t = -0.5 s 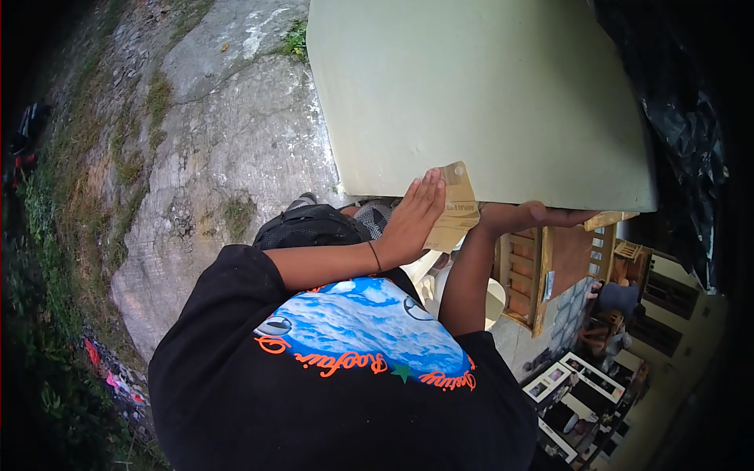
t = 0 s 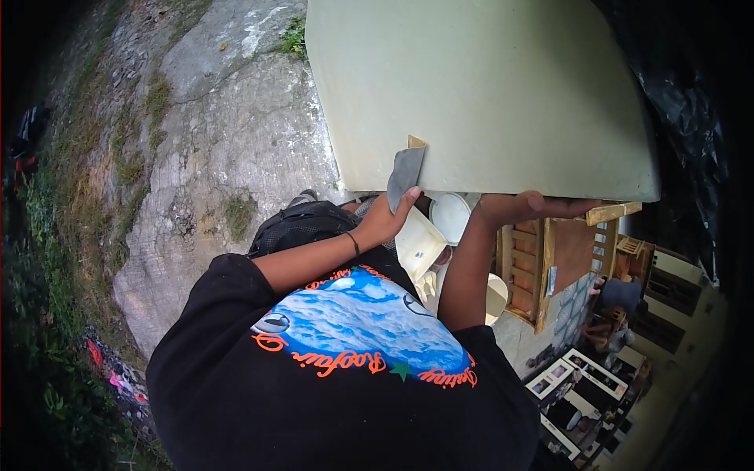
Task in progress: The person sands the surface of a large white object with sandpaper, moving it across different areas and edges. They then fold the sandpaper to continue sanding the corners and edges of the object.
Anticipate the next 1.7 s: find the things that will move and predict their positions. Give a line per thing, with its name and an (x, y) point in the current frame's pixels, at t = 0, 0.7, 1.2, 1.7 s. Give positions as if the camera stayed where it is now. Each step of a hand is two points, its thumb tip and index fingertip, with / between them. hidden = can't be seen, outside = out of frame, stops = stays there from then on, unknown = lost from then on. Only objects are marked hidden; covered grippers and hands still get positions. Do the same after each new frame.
folded sandpaper sheet: (406, 173) (412, 164) (436, 185) (430, 183)
left hand: (419, 195)/(411, 192) (412, 198)/(405, 161) (417, 218)/(423, 173) (418, 216)/(420, 175)

